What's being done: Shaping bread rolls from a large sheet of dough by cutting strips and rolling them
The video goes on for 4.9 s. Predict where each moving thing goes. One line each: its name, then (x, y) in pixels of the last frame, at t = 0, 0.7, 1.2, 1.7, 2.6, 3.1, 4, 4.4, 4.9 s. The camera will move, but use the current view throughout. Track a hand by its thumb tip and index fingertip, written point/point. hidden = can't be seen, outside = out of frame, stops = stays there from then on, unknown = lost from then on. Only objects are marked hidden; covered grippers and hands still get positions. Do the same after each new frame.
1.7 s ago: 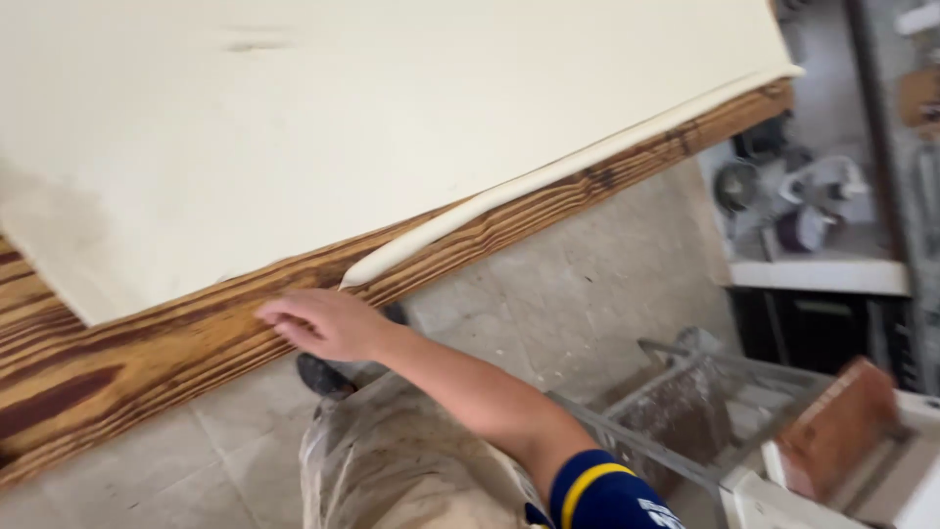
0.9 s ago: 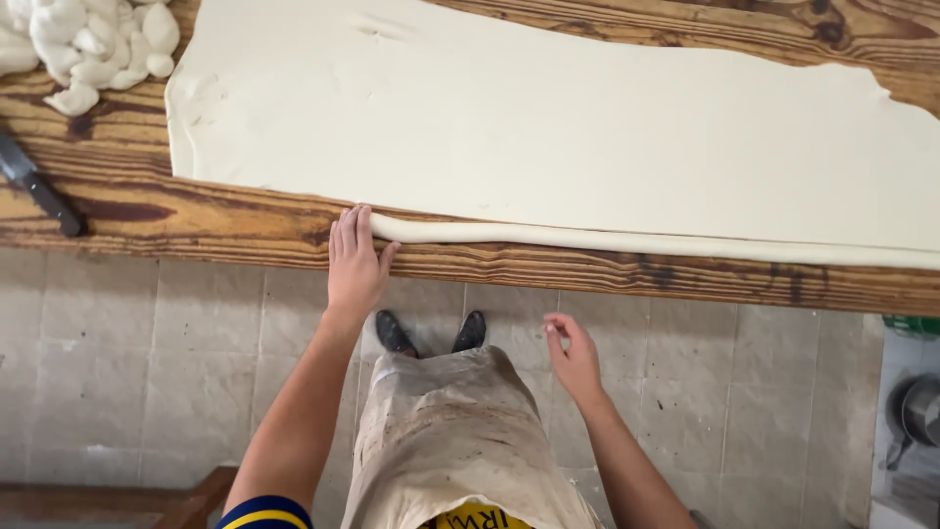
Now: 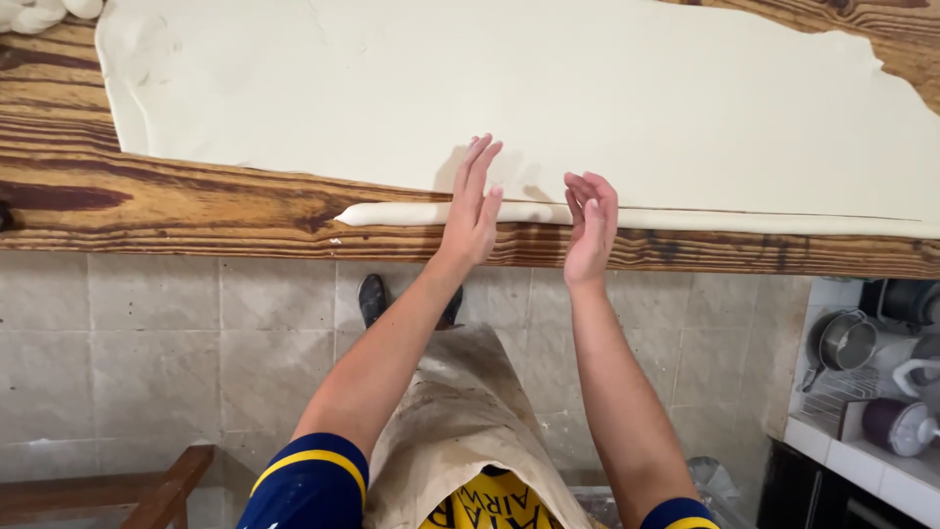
long dough rope: (646, 219) (681, 217) (708, 235) (685, 218) (815, 219) (842, 229) (886, 239) (858, 236) (860, 230)
left hand: (496, 188)/(502, 146) (539, 222)/(539, 182) (459, 241)/(440, 224) (378, 246)/(371, 208) (657, 260)/(644, 220) (723, 266)/(724, 221) (856, 263)/(846, 238) (850, 247)/(841, 226) (831, 255)/(829, 234)
right hand: (593, 199)/(588, 175) (546, 216)/(539, 183) (543, 235)/(545, 215) (559, 248)/(556, 222) (714, 236)/(716, 216) (787, 230)/(792, 223) (879, 256)/(887, 232) outside outside

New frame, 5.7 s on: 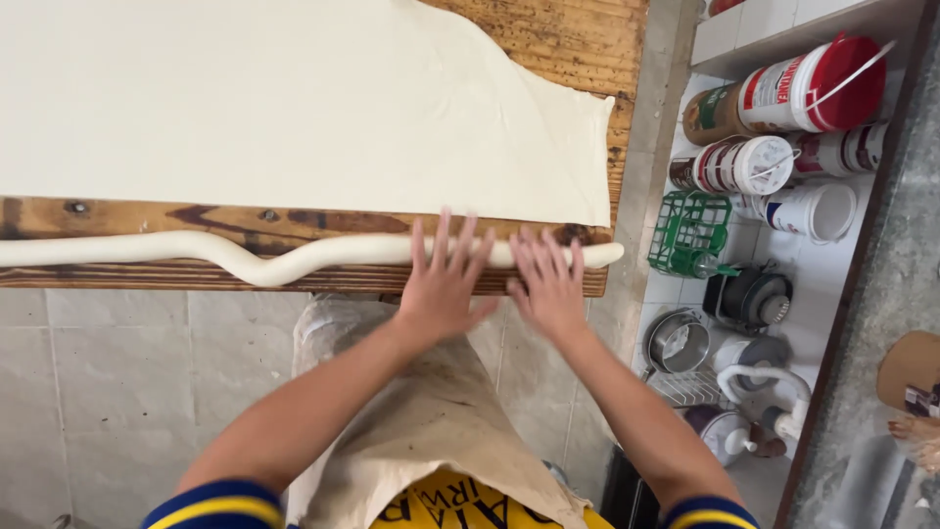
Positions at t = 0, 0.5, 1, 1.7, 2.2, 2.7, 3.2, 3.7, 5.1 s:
long dough rope: (220, 253) (221, 256) (180, 249) (78, 263) (14, 256) outside outside outside (37, 255)
left hand: (502, 297)/(497, 227) (491, 322)/(488, 265) (436, 315)/(449, 271) outside outside outside outside outside (186, 324)/(182, 260)
right hand: (507, 281)/(510, 236) (495, 300)/(484, 266) (494, 281)/(494, 244) (350, 268)/(348, 242) (117, 300)/(110, 239) (75, 261)/(44, 228) outside outside (282, 301)/(275, 259)

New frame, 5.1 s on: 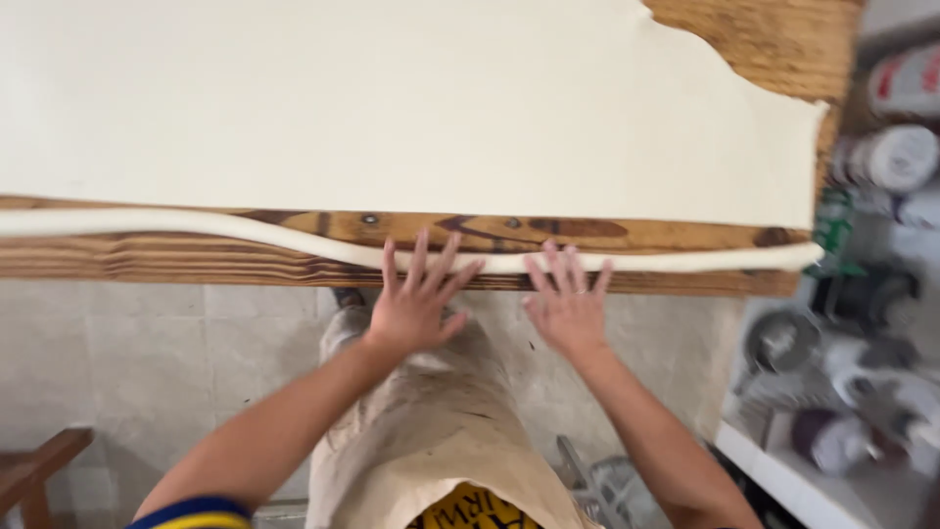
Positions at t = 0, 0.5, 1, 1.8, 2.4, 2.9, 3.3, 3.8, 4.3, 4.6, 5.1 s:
long dough rope: (352, 254) (402, 241) (384, 230) (293, 255) (276, 221) (204, 208) (195, 220) (213, 229) (186, 221) (161, 211) (161, 211)
left hand: (468, 316)/(481, 260) (391, 265)/(377, 215) (297, 233)/(282, 172) (6, 321)/outside outside outside outside outside outside outside outside
right hand: (525, 297)/(524, 259) (558, 259)/(557, 222) (574, 241)/(593, 198) (218, 275)/(203, 232) (186, 186)/(217, 138) outside outside outside outside outside outside

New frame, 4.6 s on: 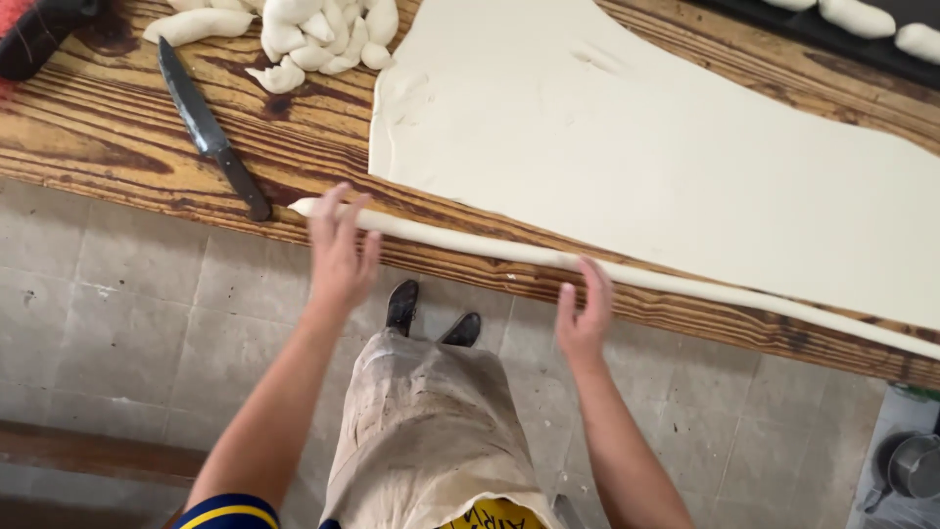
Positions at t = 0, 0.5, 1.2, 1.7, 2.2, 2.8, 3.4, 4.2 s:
long dough rope: (639, 278) (639, 278) (639, 278) (639, 278) (639, 275) (642, 273) (621, 275) (600, 278)
left hand: (379, 230)/(369, 194) (418, 220)/(436, 190) (202, 195)/(188, 171) (146, 145)/(121, 129) (198, 155)/(138, 143) unknown
right hand: (564, 284)/(577, 259) (487, 229)/(481, 201) (321, 289)/(400, 247) (292, 224)/(374, 241) (420, 179)/(426, 153) (527, 256)/(521, 237) (539, 214)/(518, 192) (509, 242)/(506, 208)

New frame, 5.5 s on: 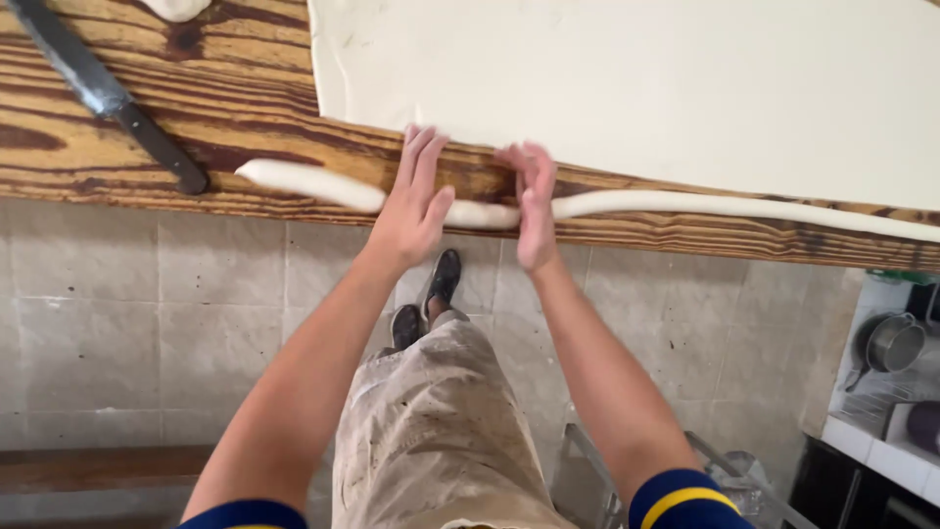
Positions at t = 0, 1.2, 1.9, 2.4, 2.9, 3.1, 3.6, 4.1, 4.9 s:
long dough rope: (632, 200) (831, 214) (839, 227) (839, 227) (839, 227) (839, 227) (839, 227) (839, 227) (846, 223)
left hand: (452, 187)/(448, 134) (431, 182)/(425, 140) (461, 164)/(466, 160) (460, 174)/(456, 169) (577, 235)/(566, 213) (497, 221)/(471, 197) (463, 213)/(434, 176) (468, 208)/(438, 169) (497, 193)/(471, 173)
right hand: (531, 184)/(528, 136) (510, 207)/(501, 165) (600, 358)/(602, 340) (645, 291)/(633, 287) (632, 294)/(671, 246) (592, 282)/(654, 234) (541, 226)/(641, 232) (678, 216)/(681, 199) (709, 171)/(698, 141)

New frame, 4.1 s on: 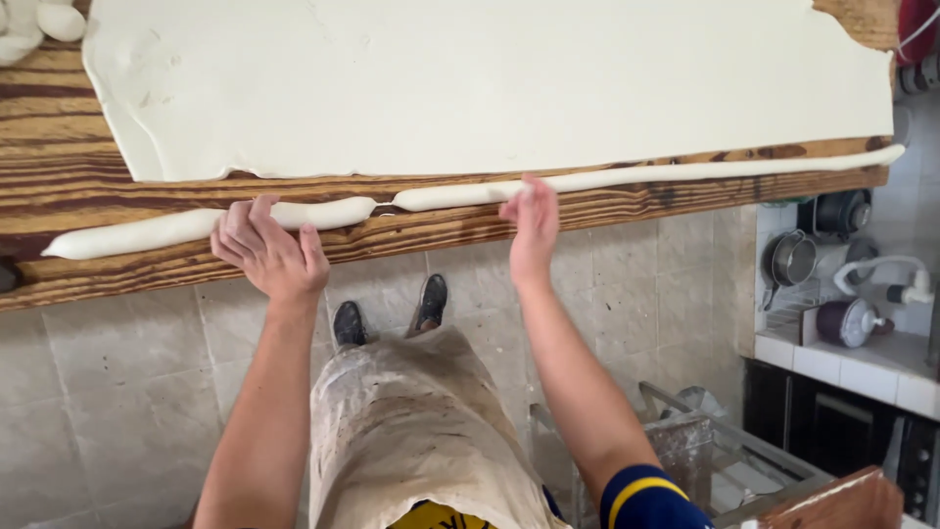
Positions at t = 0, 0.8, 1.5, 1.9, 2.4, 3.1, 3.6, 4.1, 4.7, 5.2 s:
left hand: (309, 230)/(274, 197) (327, 211)/(302, 195) (568, 132)/(564, 106) (582, 144)/(568, 121) (579, 187)/(557, 142) (565, 207)/(551, 179) (574, 176)/(552, 133) (555, 208)/(538, 169) (558, 200)/(535, 166) (572, 161)/(550, 119)
right hand: (520, 196)/(521, 179) (530, 150)/(516, 124) (654, 121)/(633, 102) (632, 141)/(613, 110) (590, 199)/(583, 156) (602, 207)/(594, 173) (591, 188)/(588, 149) (598, 205)/(594, 172) (607, 208)/(603, 172) (599, 173)/(598, 140)

